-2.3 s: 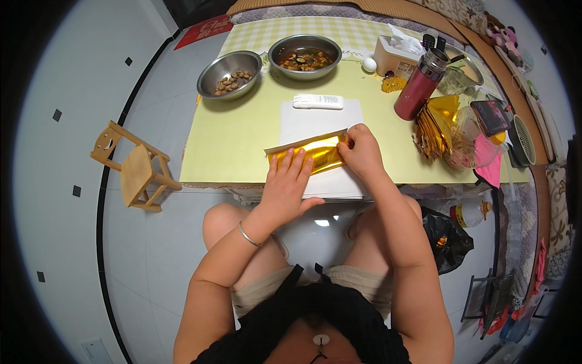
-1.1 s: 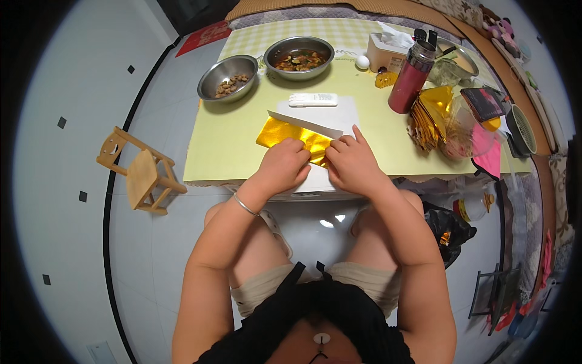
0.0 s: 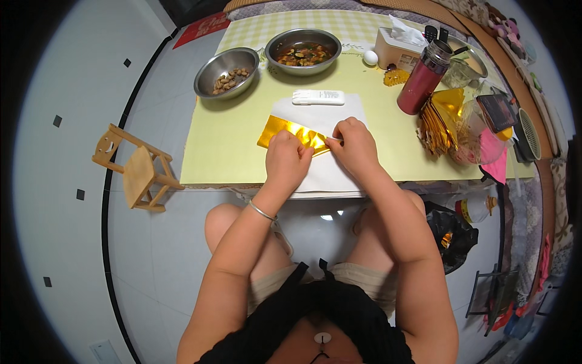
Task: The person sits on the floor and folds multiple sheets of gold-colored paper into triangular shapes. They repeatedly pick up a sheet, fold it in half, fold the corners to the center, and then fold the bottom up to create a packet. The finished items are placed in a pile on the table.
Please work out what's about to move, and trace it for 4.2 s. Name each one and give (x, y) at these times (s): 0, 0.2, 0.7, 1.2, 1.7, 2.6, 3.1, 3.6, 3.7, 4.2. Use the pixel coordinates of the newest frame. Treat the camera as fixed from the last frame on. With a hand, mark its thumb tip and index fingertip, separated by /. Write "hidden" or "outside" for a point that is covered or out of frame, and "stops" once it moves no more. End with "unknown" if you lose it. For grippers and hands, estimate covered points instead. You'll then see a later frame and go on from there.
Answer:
gold foil paper sheet: (303, 137) (301, 134) (296, 141) (306, 157) (305, 159) (308, 157) (305, 157) (314, 158) (315, 158) (319, 159)
left hand: (309, 149)/(298, 155) (310, 150)/(299, 155) (266, 158)/(280, 146) (284, 189)/(291, 171) (283, 184)/(285, 175) (292, 159)/(286, 138) (291, 159)/(288, 145) (293, 149)/(287, 133) (293, 150)/(288, 127) (305, 178)/(308, 152)
right hand: (331, 141)/(336, 134) (317, 160)/(318, 134) (313, 197)/(303, 159) (341, 184)/(327, 169) (335, 179)/(328, 168) (314, 171)/(318, 164) (312, 170)/(305, 152) (333, 147)/(324, 123) (333, 144)/(326, 115) (334, 157)/(322, 136)

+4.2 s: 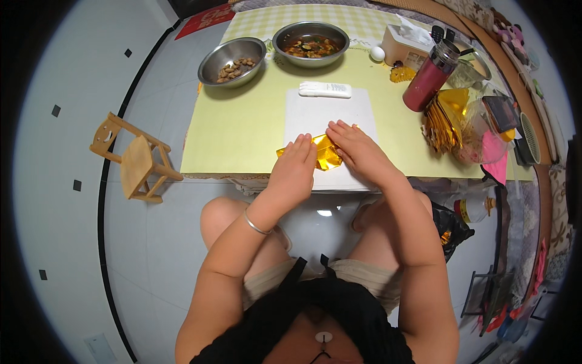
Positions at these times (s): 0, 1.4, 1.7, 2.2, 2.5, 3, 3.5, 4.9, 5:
gold foil paper sheet: (324, 151) (313, 123) (316, 125) (315, 123) (321, 121) (322, 121) (320, 120) (324, 134) (324, 136)
left hand: (309, 170)/(313, 144) (271, 135)/(265, 133) (267, 133)/(268, 128) (271, 135)/(268, 121) (276, 135)/(275, 125) (277, 136)/(276, 128) (276, 136)/(276, 129) (282, 143)/(281, 141) (284, 147)/(282, 145)
right hand: (338, 150)/(328, 129) (352, 131)/(348, 128) (352, 133)/(348, 129) (350, 137)/(345, 122) (355, 135)/(353, 118) (357, 130)/(359, 118) (358, 130)/(358, 120) (356, 140)/(353, 144) (357, 140)/(354, 146)

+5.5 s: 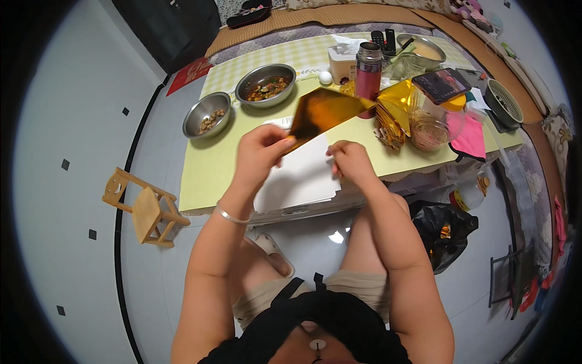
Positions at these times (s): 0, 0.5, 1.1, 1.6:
gold foil paper sheet: (325, 111) (398, 101) stops
left hand: (293, 141)/(289, 141) (387, 112)/(386, 117) (306, 144)/(299, 145) (262, 189)/(263, 181)
right hand: (329, 148)/(326, 155) (316, 166)/(314, 150) (304, 209)/(287, 178) (307, 198)/(303, 185)

